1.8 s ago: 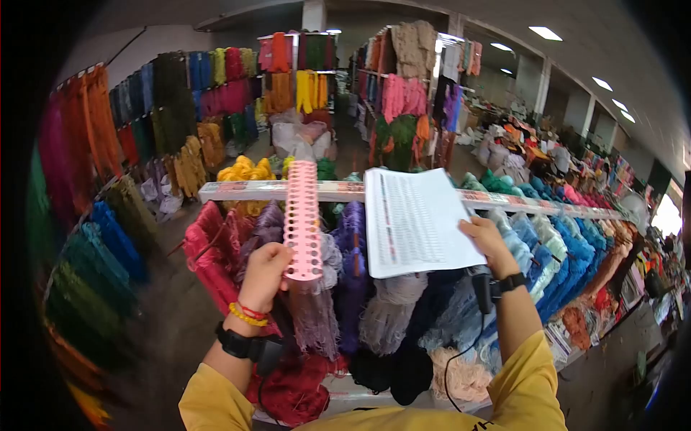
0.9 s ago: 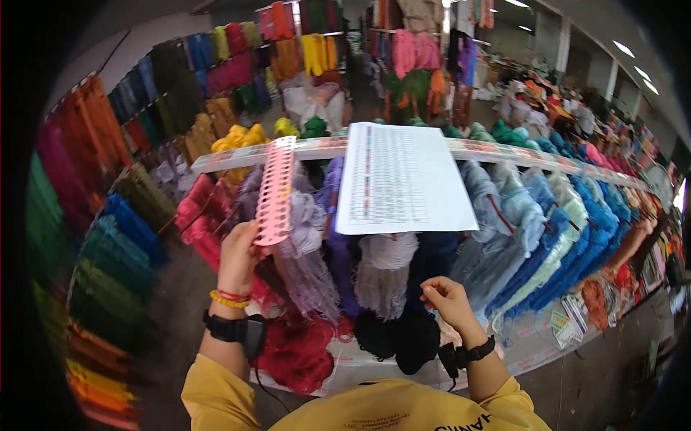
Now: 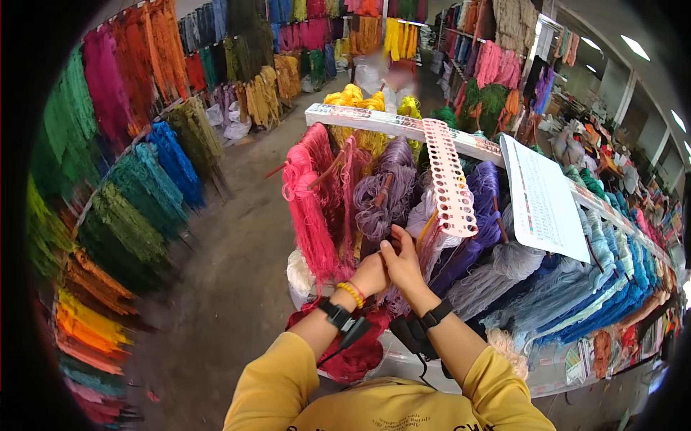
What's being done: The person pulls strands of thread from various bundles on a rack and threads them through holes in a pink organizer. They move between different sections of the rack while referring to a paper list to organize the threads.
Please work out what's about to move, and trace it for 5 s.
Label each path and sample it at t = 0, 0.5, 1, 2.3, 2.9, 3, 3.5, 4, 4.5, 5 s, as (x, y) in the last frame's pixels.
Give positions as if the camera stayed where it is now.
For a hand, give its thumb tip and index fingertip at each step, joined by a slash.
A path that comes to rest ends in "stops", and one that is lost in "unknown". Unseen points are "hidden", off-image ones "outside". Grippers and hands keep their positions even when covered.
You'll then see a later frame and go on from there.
purple thread strand: hidden hidden hidden (401, 310) (481, 360) (493, 362) (497, 376) (501, 354) (491, 356) (471, 331)
left hand: (398, 265)/(399, 256) (387, 230)/(379, 209) (380, 223)/(371, 216) (384, 261)/(389, 249) (461, 353)/(473, 340) (483, 362)/(498, 345) (402, 386)/(398, 389) (444, 375)/(452, 352) (473, 357)/(471, 355) (451, 334)/(455, 322)
right hand: (385, 242)/(396, 228) (399, 238)/(402, 232) (399, 217)/(396, 219) (415, 340)/(418, 345) (506, 380)/(502, 382) (498, 364)/(497, 367) (603, 336)/(602, 342) (552, 351)/(551, 347) (511, 363)/(512, 361) (491, 337)/(484, 340)

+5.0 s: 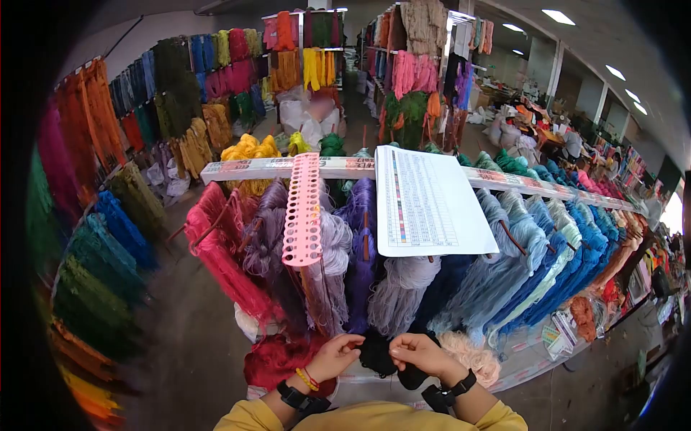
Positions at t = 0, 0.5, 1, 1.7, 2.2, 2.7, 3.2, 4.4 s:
purple thread strand: (376, 347) (367, 326) (359, 319) (316, 266) (295, 244) (291, 245) (270, 244) (228, 253)
left hand: (358, 352)/(362, 340) (365, 327)/(364, 326) (356, 322)/(358, 324) (276, 258)/(279, 240) (279, 246)/(290, 241) (283, 245)/(290, 244) (233, 255)/(238, 251) (171, 258)/(174, 276)
right hand: (392, 350)/(389, 354) (371, 328)/(366, 328) (365, 322)/(363, 316) (316, 262)/(318, 257) (290, 232)/(297, 230) (291, 238)/(297, 231) (305, 231)/(312, 226) (293, 266)/(287, 241)

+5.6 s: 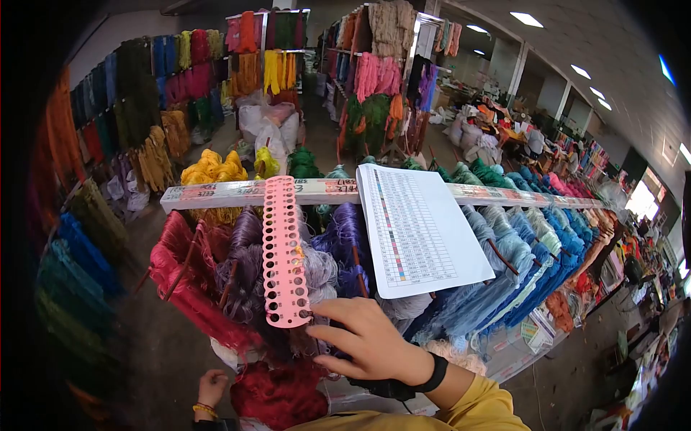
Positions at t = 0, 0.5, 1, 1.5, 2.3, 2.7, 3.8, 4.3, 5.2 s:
purple thread strand: (270, 336) (291, 338) (291, 338) (291, 338) hidden hidden hidden hidden hidden
left hand: (226, 379)/(223, 375) (246, 362)/(247, 356) (250, 363)/(251, 357) (272, 366)/(272, 359) (407, 390)/(403, 382) (407, 383)/(403, 374) (450, 366)/(444, 360) (522, 306)/(521, 301) (551, 262)/(550, 260)
right hand: (324, 355)/(316, 329) (371, 337)/(370, 326) (369, 334)/(368, 320) (396, 340)/(398, 329) (513, 330)/(514, 324) (510, 338)/(510, 331) (523, 315)/(520, 312) (542, 299)/(539, 298) (581, 268)/(578, 269)

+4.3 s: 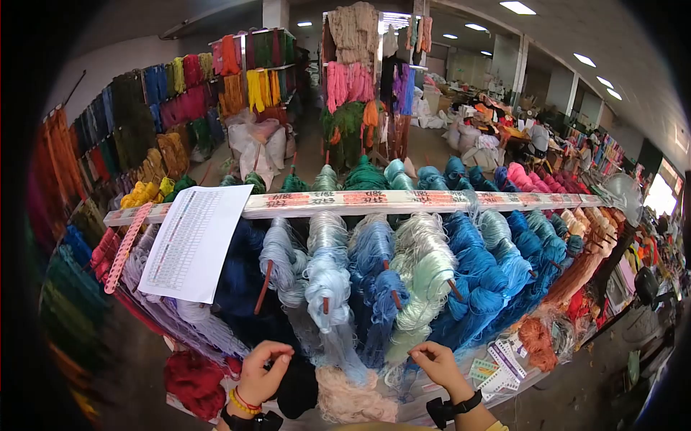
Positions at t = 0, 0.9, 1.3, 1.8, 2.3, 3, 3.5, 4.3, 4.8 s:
left hand: (286, 358)/(288, 351) (346, 309)/(343, 306) (358, 300)/(351, 307) (354, 304)/(346, 312) (337, 299)/(333, 308) (563, 315)/(564, 310) (525, 263)/(515, 249) (504, 277)/(497, 269) (500, 275)/(496, 260)
right hand: (413, 355)/(411, 352) (525, 307)/(521, 309) (511, 283)/(509, 282) (494, 287)/(501, 277) (553, 297)/(554, 293) (523, 269)/(519, 258) (530, 282)/(523, 278) (500, 236)/(490, 233) (495, 251)/(497, 238)

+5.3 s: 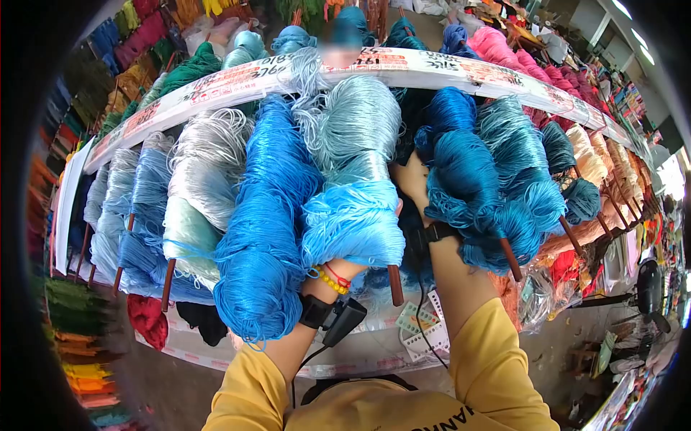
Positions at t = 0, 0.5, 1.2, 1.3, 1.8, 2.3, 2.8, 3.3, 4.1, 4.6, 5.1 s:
teal thread strand: hidden hidden hidden hidden hidden hidden hidden (397, 277) (422, 324) (420, 367) (182, 425)
left hand: (413, 220)/(400, 170) (389, 219)/(390, 195) (415, 231)/(391, 182) (418, 230)/(392, 178) (414, 244)/(396, 183) (405, 250)/(397, 186) (406, 249)/(396, 186) (400, 251)/(400, 189) (408, 259)/(402, 208) (378, 395)/(398, 380) (182, 424)/(189, 420)
right hand: (389, 158)/(409, 142) (435, 209)/(440, 191) (419, 231)/(423, 222) (408, 249)/(415, 250) (416, 236)/(417, 244) (403, 244)/(410, 238) (404, 238)/(413, 230) (399, 282)/(402, 281) (449, 376)/(446, 375) (427, 403)/(433, 399) outside

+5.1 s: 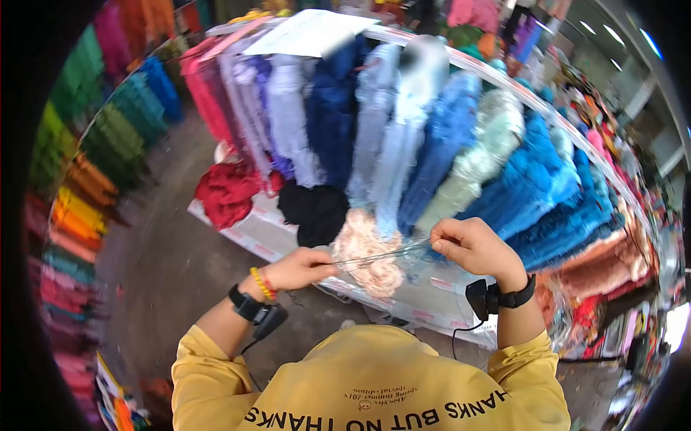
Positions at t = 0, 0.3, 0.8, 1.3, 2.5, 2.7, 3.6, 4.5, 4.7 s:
teal thread strand: (380, 255) (264, 260) (243, 181) (207, 130) (198, 63) (191, 48) (211, 46) stops
left hand: (334, 270)/(338, 273) (214, 304)/(213, 303) (234, 197)/(243, 198) (176, 126)/(180, 129) (185, 67)/(191, 64) (191, 61)/(200, 57) (210, 47)/(210, 50) stops
right hand: (438, 246)/(441, 243) (325, 209)/(327, 203) (255, 170)/(258, 166) (241, 136)/(242, 131) (200, 62)/(202, 62) (192, 47)/(194, 47) (210, 44)/(214, 42) stops

